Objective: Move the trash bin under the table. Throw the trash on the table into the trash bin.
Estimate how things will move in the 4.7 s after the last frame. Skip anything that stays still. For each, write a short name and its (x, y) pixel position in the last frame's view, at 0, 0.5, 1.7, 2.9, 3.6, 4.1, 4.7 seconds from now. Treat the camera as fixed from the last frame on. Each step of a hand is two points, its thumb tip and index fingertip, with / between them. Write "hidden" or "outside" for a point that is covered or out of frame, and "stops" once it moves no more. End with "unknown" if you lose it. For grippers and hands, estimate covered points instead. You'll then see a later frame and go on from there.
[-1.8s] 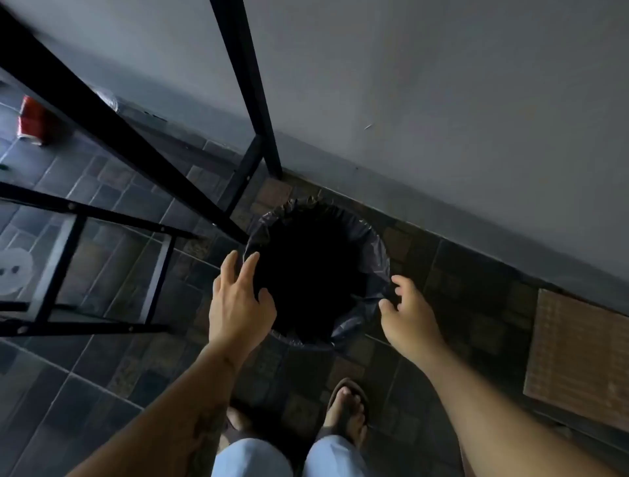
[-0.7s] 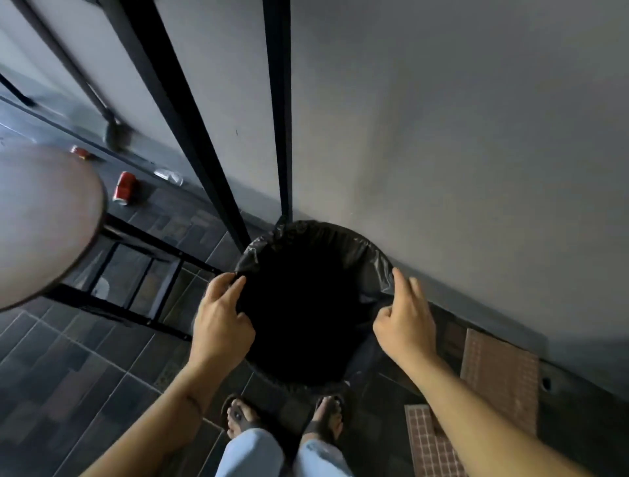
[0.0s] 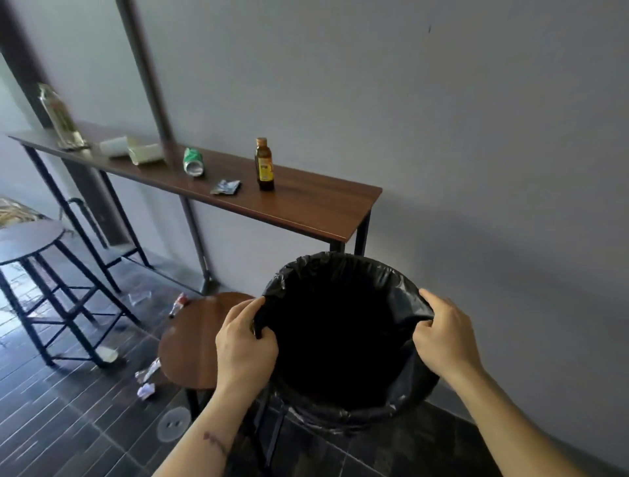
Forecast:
trash bin with black liner: (346, 339) (177, 321) (158, 252) (168, 256) (174, 258) stops
small brown glass bottle: (264, 165) (264, 165) (264, 165) (285, 180) (210, 335) (145, 319) (145, 319)
left hand: (263, 331)/(264, 300) (79, 324)/(62, 282) (84, 257)/(87, 226) (104, 259)/(104, 232) (104, 265)/(106, 239) (100, 267)/(103, 240) (108, 265)/(106, 241)
right hand: (428, 326)/(423, 288) (271, 294)/(266, 246) (214, 231)/(213, 216) (253, 166)/(263, 163) (182, 266)/(185, 267) (215, 192)/(223, 181) (212, 189)/(219, 180)

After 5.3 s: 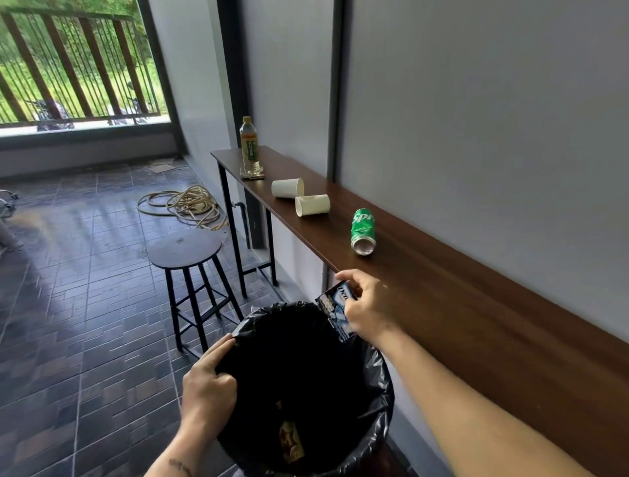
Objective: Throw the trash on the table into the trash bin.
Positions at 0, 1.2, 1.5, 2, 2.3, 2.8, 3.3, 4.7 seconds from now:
trash bin with black liner: (305, 389) (166, 337) (197, 309) (210, 293) (209, 280) (200, 262) (213, 255) (222, 241)
green Sprite can: (363, 231) (363, 231) (367, 228) (403, 241) (342, 251) (279, 317) stops
white paper cup: (313, 205) (313, 205) (313, 205) (313, 205) (313, 205) (313, 205) (313, 207) (202, 234)
left hand: (228, 383)/(239, 338) (108, 314)/(134, 281) (144, 292)/(164, 263) (166, 271)/(188, 246) (166, 262)/(186, 240) (167, 241)/(187, 223) (174, 239)/(193, 220) (190, 226)/(208, 209)
right hand: (349, 301)/(335, 281) (259, 286)/(260, 271) (322, 251)/(338, 231) (357, 245)/(371, 226) (273, 242)/(282, 226) (214, 253)/(220, 241) (287, 216)/(296, 197) (283, 189)/(289, 172)

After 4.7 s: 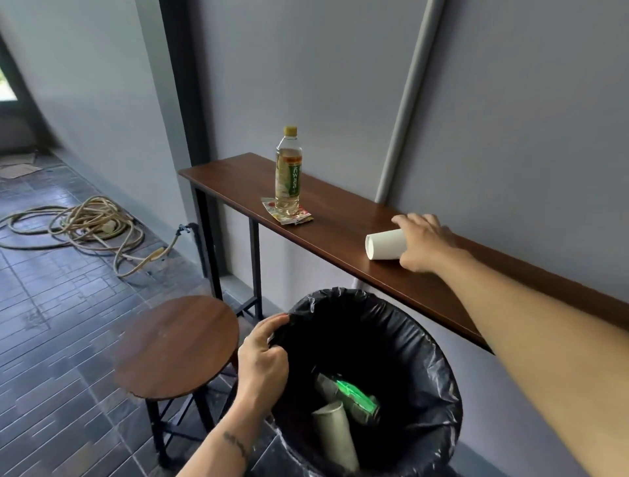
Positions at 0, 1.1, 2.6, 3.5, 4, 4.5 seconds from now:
trash bin with black liner: (364, 388) (321, 360) (210, 273) (216, 273) (206, 278) (200, 283)
white paper cup: (387, 245) (329, 280) (207, 299) stops
tea bottle with yellow cap: (288, 171) (288, 171) (287, 171) (292, 174) (232, 272) outside
red and white snack wrapper: (288, 213) (288, 213) (288, 213) (278, 212) (264, 316) outside
left hand: (273, 361)/(293, 317) (245, 336)/(258, 298) (140, 267)/(146, 238) (153, 270)/(161, 245) (144, 281)/(155, 252) (139, 285)/(148, 254)
right hand: (408, 256)/(397, 222) (329, 296)/(339, 274) (276, 184)/(308, 172) (261, 190)/(267, 191) (208, 279)/(220, 270) (249, 252)/(256, 230)

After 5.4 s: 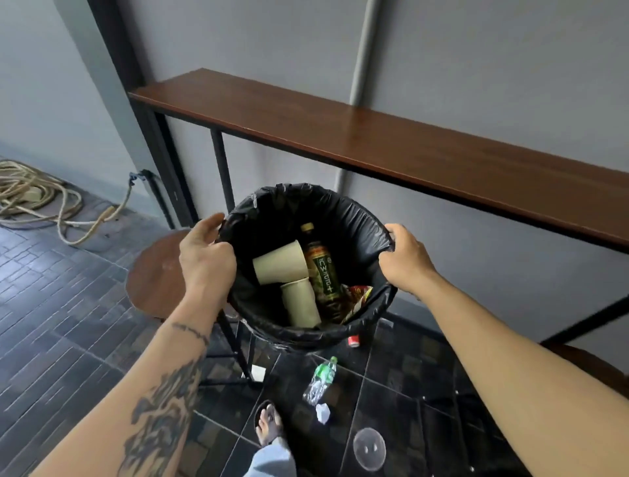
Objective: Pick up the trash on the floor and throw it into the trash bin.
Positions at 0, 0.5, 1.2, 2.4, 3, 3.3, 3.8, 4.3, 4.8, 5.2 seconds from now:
trash bin with black liner: (307, 266) (346, 374) (362, 394) (389, 368) stops
clear bottle with green label: (320, 381) (320, 381) (320, 381) (320, 381) (320, 381) (324, 377) (297, 376) (278, 362) (290, 362) (287, 361)
crumpled bluish-white paper: (322, 413) (322, 413) (322, 413) (322, 413) (322, 413) (322, 413) (321, 412) (318, 392) (322, 378) (335, 368)
left hand: (225, 252)/(227, 216) (276, 360)/(280, 322) (321, 388)/(316, 355) (355, 350)/(360, 339) (330, 363)/(331, 357) (327, 382)/(319, 367) (302, 389)/(290, 367) (277, 373)/(272, 371) (288, 373)/(280, 369) (289, 370)/(281, 368)
right hand: (387, 255)/(378, 233) (422, 366)/(414, 339) (422, 386)/(424, 348) (423, 375)/(427, 359) (398, 361)/(405, 344) (348, 349)/(343, 338) (324, 412)/(321, 396) (318, 393)/(316, 391) (322, 381)/(318, 376) (317, 352)/(315, 338)

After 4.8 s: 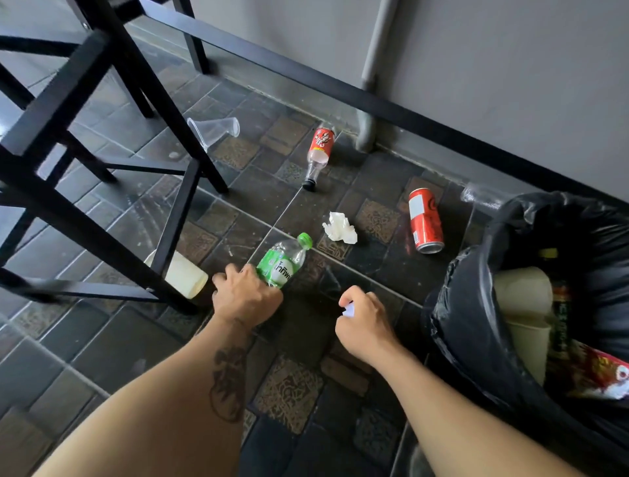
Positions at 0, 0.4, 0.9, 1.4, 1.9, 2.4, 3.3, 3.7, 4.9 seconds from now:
clear bottle with green label: (275, 269) (265, 263) (256, 284) (457, 140) (597, 252) (571, 273) stops
crumpled bluish-white paper: (349, 311) (388, 291) (454, 258) (551, 210) (588, 383) stops
crumpled white tissue: (340, 228) (334, 227) (322, 257) (602, 177) outside outside hidden hidden hidden
white paper cup: (180, 273) (180, 273) (180, 273) (180, 273) (180, 273) (180, 273) (180, 273) (170, 278) (200, 238)
red cola can: (426, 220) (426, 220) (426, 220) (426, 220) (426, 220) (426, 220) (426, 220) (426, 219) (328, 211)
left hand: (267, 292)/(250, 280) (266, 284)/(251, 279) (254, 293)/(244, 278) (471, 178)/(431, 155) outside/(560, 239) (555, 238)/(560, 227) (249, 272)/(238, 271) (243, 278)/(219, 249) (229, 234)/(202, 209)
right hand: (348, 320)/(339, 306) (343, 252)/(338, 223) (327, 268)/(327, 256) (567, 205)/(556, 190) outside outside (374, 222)/(377, 197) (380, 233)/(402, 203) (330, 235)/(341, 202)

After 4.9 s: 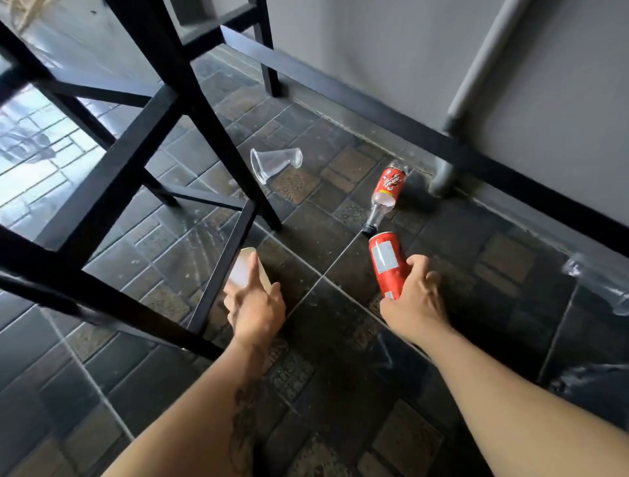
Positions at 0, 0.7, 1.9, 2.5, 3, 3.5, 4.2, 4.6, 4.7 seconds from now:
white paper cup: (248, 274) (441, 230) outside stops
red cola can: (389, 266) (506, 243) outside stops
clear plastic cup: (598, 280) (598, 280) (598, 280) (598, 280) (618, 295) (600, 312) outside outside outside
left hand: (277, 283)/(253, 252) (475, 277)/(445, 191) outside (588, 273)/(576, 272) (620, 275)/(597, 261) (567, 304)/(596, 288) outside outside outside
right hand: (390, 302)/(408, 265) (532, 301)/(571, 234) outside outside outside outside outside outside outside

